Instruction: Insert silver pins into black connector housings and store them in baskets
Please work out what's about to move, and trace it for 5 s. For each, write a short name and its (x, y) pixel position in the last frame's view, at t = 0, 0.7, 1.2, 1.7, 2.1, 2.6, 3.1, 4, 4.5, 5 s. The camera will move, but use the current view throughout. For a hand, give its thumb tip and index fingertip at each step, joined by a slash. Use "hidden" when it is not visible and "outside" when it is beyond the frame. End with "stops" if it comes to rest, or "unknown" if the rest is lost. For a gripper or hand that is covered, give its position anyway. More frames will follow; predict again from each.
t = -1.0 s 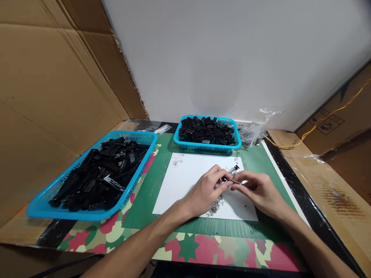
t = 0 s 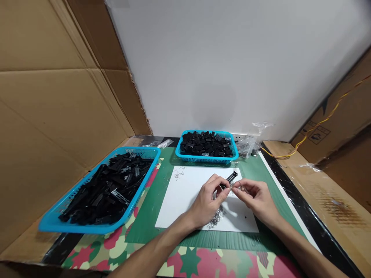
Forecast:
black connector housing: (230, 179) (236, 178) (235, 180) (240, 185) (231, 190) (239, 198) (234, 198) (214, 160) (185, 131) hidden
thin metal push tool: (238, 188) hidden hidden hidden (242, 191) (251, 177) (242, 183) (260, 172) hidden hidden
left hand: (231, 189)/(231, 192) (231, 187)/(234, 173) (232, 189)/(236, 177) (232, 187)/(240, 185) (234, 196)/(234, 189) (237, 204)/(238, 199) (235, 204)/(235, 205) (213, 162)/(210, 161) (187, 126)/(184, 125) (191, 130)/(189, 126)
right hand: (233, 188)/(233, 192) (243, 191)/(234, 193) (240, 195)/(232, 192) (243, 192)/(237, 192) (240, 194)/(235, 193) (244, 182)/(243, 182) (235, 189)/(239, 194) (253, 174)/(253, 178) (240, 187)/(238, 191) (239, 187)/(236, 191)

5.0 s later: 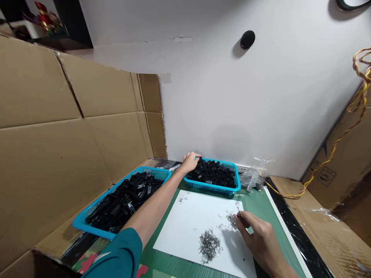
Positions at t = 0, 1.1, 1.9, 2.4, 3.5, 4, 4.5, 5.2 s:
black connector housing: hidden hidden (199, 197) (211, 204) (217, 216) (215, 212) (216, 203) (220, 207)
left hand: (202, 157)/(200, 154) (157, 191)/(155, 187) (203, 189)/(206, 192) (219, 206)/(221, 197) (227, 219)/(228, 227) (225, 215)/(226, 222) (219, 212)/(225, 216) (220, 210)/(225, 203)
right hand: (238, 218)/(236, 222) (242, 224)/(237, 225) (234, 223)/(232, 227) (237, 219)/(237, 224) (230, 220)/(228, 223) (229, 220)/(228, 223) (232, 218)/(233, 222) (233, 221)/(234, 225)

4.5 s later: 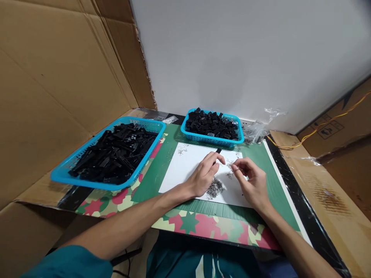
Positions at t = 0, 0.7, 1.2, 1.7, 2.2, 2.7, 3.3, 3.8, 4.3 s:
black connector housing: (217, 154) (221, 159) (226, 165) (226, 162) (230, 157) (234, 164) (233, 163) (236, 182) (236, 183)
thin metal push tool: hidden hidden hidden hidden (244, 178) (242, 186) (245, 175) (247, 185) (245, 186)
left hand: (220, 162)/(226, 166) (222, 161)/(226, 155) (228, 170)/(228, 175) (227, 167)/(230, 170) (230, 168)/(227, 159) (232, 167)/(231, 172) (231, 170)/(232, 165) (236, 187)/(240, 188) (236, 187)/(239, 188)
right hand: (234, 167)/(233, 170) (234, 170)/(234, 173) (231, 173)/(230, 175) (231, 168)/(231, 171) (238, 171)/(234, 170) (237, 174)/(230, 174) (236, 170)/(236, 172) (244, 187)/(244, 190) (242, 187)/(243, 192)

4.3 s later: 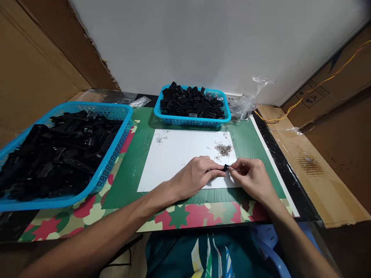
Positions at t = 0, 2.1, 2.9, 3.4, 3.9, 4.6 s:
black connector housing: (224, 168) hidden (192, 124) (196, 128) (196, 129) (212, 139)
thin metal push tool: (234, 169) (237, 156) hidden hidden hidden hidden
right hand: (231, 171)/(231, 175) (230, 154)/(234, 163) (210, 155)/(207, 158) (201, 161)/(200, 162) (208, 151)/(208, 154) (214, 148)/(212, 148)

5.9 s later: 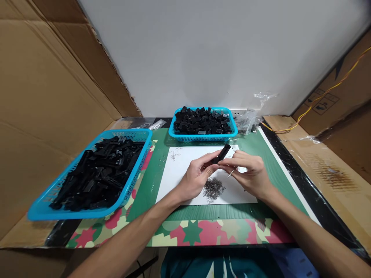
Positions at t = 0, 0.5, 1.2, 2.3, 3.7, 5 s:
black connector housing: (221, 154) (221, 161) (228, 177) (221, 173) (212, 104) hidden
thin metal push tool: (232, 171) (234, 170) (240, 155) (229, 165) hidden hidden
left hand: (221, 165)/(225, 152) (223, 166)/(223, 156) (226, 179)/(227, 175) (222, 178)/(223, 179) (217, 103)/(214, 98) (135, 160)/(136, 158)
right hand: (224, 166)/(217, 165) (229, 161)/(224, 166) (238, 157)/(233, 157) (223, 170)/(226, 175) (248, 182)/(243, 186) (258, 177)/(248, 174)

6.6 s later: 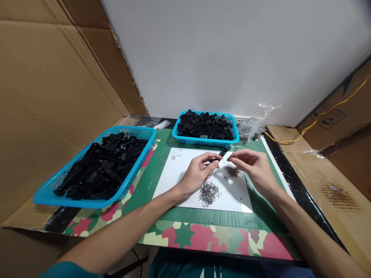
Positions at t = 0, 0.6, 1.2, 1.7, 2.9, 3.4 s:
black connector housing: (220, 155) (221, 159) (221, 159) (231, 175) (233, 186) (233, 186)
thin metal push tool: hidden (235, 163) (233, 166) (248, 173) (244, 185) (252, 182)
left hand: (222, 162)/(223, 159) (224, 168)/(223, 171) (221, 165)/(223, 170) (228, 179)/(234, 174) (233, 191)/(237, 189) (232, 190)/(236, 187)
right hand: (230, 161)/(230, 159) (223, 170)/(222, 169) (223, 167)/(225, 169) (240, 173)/(244, 179) (239, 185)/(245, 192) (249, 184)/(242, 183)

